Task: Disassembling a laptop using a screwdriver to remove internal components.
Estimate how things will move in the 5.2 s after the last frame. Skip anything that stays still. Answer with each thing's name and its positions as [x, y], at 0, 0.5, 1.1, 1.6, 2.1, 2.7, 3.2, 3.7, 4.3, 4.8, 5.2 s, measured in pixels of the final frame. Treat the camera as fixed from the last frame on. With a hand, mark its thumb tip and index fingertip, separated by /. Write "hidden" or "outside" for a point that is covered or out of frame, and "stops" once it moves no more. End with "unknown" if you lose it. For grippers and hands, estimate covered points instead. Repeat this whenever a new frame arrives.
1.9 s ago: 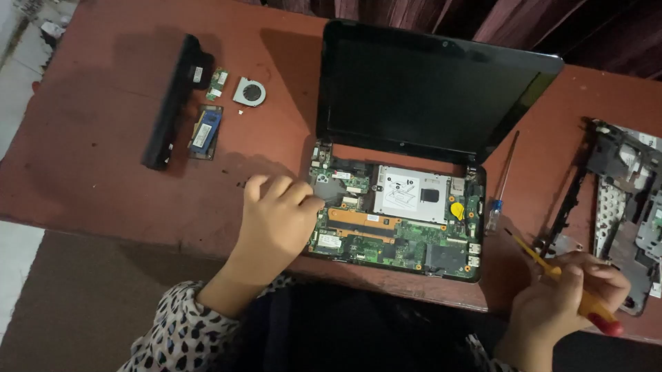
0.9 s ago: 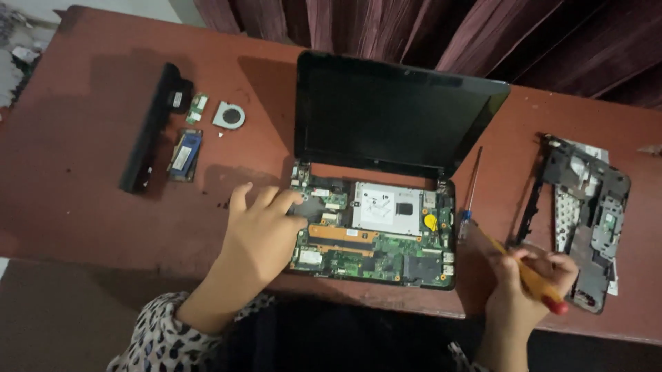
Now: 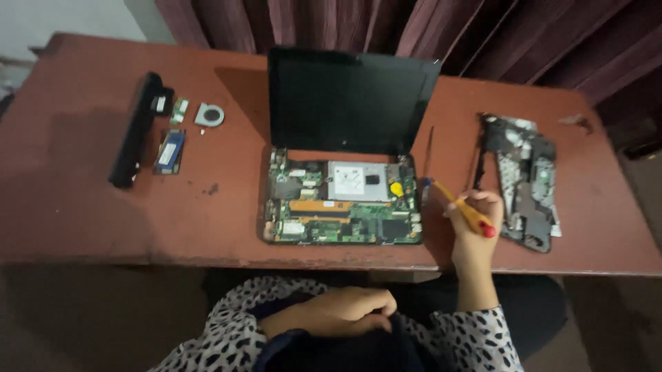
yellow screwdriver with red cap: [468, 213] [475, 214] [477, 207] [494, 180] [419, 176] [319, 122] [337, 127] [330, 132] [317, 141] [311, 128] [321, 130]
left hand: [393, 322]/[381, 319] [331, 308]/[338, 302] [279, 248]/[259, 201] [301, 255]/[285, 180] [297, 245]/[290, 191] [287, 225]/[284, 190] [286, 171]/[286, 163] [286, 175]/[287, 165] stops
right hand: [451, 208]/[476, 201] [458, 209]/[486, 202] [466, 206]/[488, 201] [474, 186]/[494, 167] [408, 178]/[429, 160] [309, 134]/[317, 106] [323, 137]/[338, 106] [314, 146]/[331, 114] [298, 159]/[322, 132] [302, 139]/[298, 138] [302, 138]/[310, 138]

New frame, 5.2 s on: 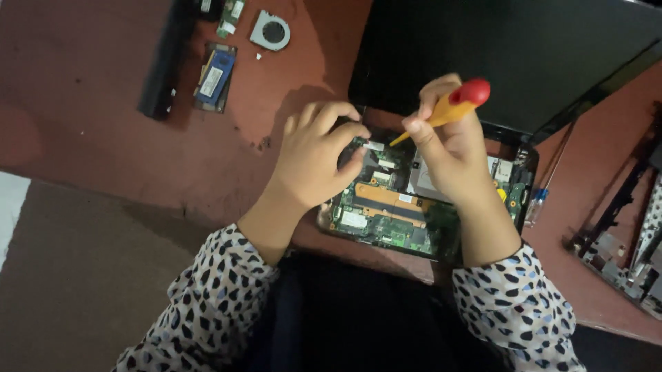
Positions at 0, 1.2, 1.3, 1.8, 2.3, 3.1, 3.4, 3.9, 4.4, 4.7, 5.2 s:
yellow screwdriver with red cap: [445, 111] [443, 116] [433, 110] [448, 117] [425, 107] [437, 100] [446, 116] [437, 104] [436, 115] [437, 102] [448, 121]
left hand: [359, 149]/[363, 137] [359, 147]/[363, 137] [360, 148]/[364, 134] [360, 151]/[375, 154] [360, 151]/[375, 153] [361, 151]/[375, 150] stops
right hand: [410, 116]/[421, 117] [409, 129]/[436, 73] [410, 131]/[441, 67] [412, 129]/[424, 124] [407, 126]/[414, 85] [420, 120]/[421, 73] [411, 126]/[420, 122] [421, 122]/[416, 79] [406, 130]/[423, 98] [428, 119]/[419, 86] [418, 131]/[427, 128]

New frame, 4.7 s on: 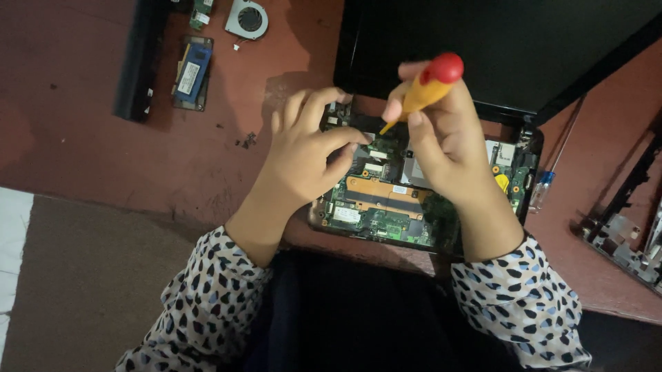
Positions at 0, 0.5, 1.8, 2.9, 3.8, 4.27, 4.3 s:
yellow screwdriver with red cap: [422, 92] [434, 111] [453, 103] [427, 123] [421, 145] [614, 221] [620, 208]
left hand: [350, 145]/[363, 144] [353, 145]/[360, 142] [368, 148]/[363, 131] [345, 132]/[343, 120] [348, 129]/[351, 127] [354, 122]/[353, 123] [353, 123]/[352, 124]
right hand: [412, 111]/[402, 74] [403, 124]/[412, 121] [417, 109]/[432, 96] [405, 132]/[418, 111] [402, 142]/[403, 128] [550, 217]/[577, 198] [568, 221]/[619, 196]

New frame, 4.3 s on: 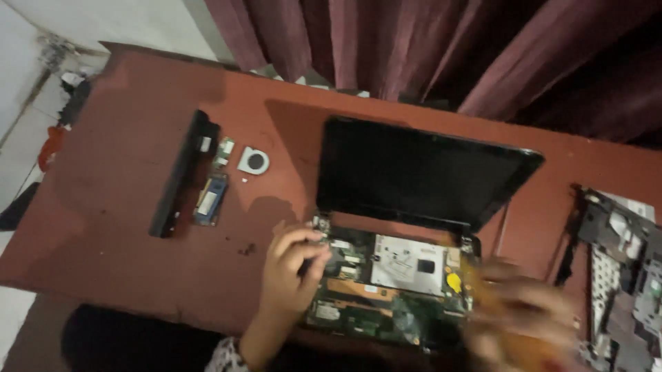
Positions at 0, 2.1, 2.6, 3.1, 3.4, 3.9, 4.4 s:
yellow screwdriver with red cap: [502, 325] hidden hidden [451, 316] [225, 238] [210, 234] [214, 229]
left hand: [324, 252]/[324, 251] [264, 272]/[259, 271] [236, 281]/[234, 277] [184, 274]/[182, 273] [190, 265]/[181, 271] [192, 252]/[190, 253] [195, 251]/[189, 252]

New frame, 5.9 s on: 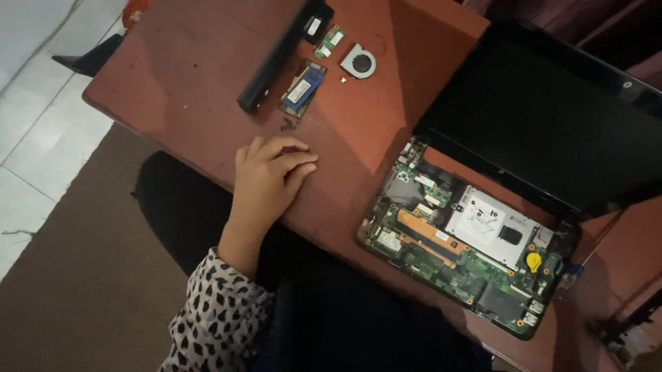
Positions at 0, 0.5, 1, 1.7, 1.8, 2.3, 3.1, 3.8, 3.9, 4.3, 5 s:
yellow screwdriver with red cap: hidden hidden [628, 244] [529, 180] [529, 182] [541, 185] [502, 209] [523, 189] [518, 191] [510, 189] [521, 199]
left hand: [315, 165]/[314, 158] [298, 159]/[309, 146] [425, 182]/[432, 177] [424, 185]/[430, 175] [428, 182]/[431, 175] [427, 188]/[429, 176] [427, 189]/[429, 177] [425, 194]/[427, 179] stops

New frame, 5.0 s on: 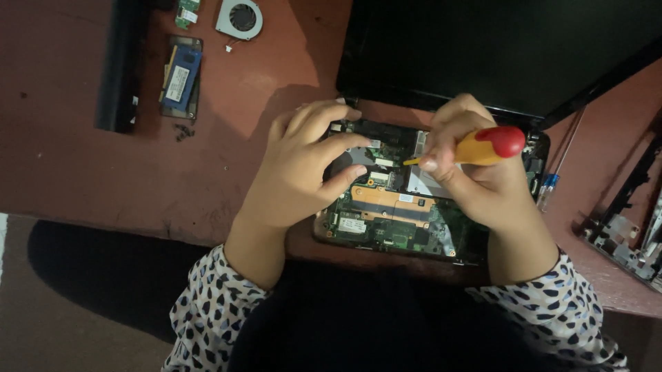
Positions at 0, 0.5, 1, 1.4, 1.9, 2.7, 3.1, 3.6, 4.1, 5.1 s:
yellow screwdriver with red cap: [471, 149] [478, 136] [465, 152] [463, 140] [473, 140] [475, 146] [468, 120] [473, 145] [475, 153] [503, 134]
left hand: [363, 168]/[368, 145] [362, 168]/[366, 146] [361, 167]/[366, 145] [362, 168]/[364, 146] [361, 168]/[367, 145] [360, 168]/[367, 145] [360, 167]/[368, 144] [360, 168]/[368, 145] [359, 169]/[366, 145] [404, 171]/[388, 167]
right hand: [423, 156]/[436, 156] [443, 154]/[445, 143] [421, 169]/[446, 136] [441, 155]/[428, 148] [425, 157]/[440, 136] [428, 156]/[442, 157] [437, 149]/[440, 101] [435, 161]/[442, 145] [431, 165]/[448, 163] [471, 156]/[491, 109]

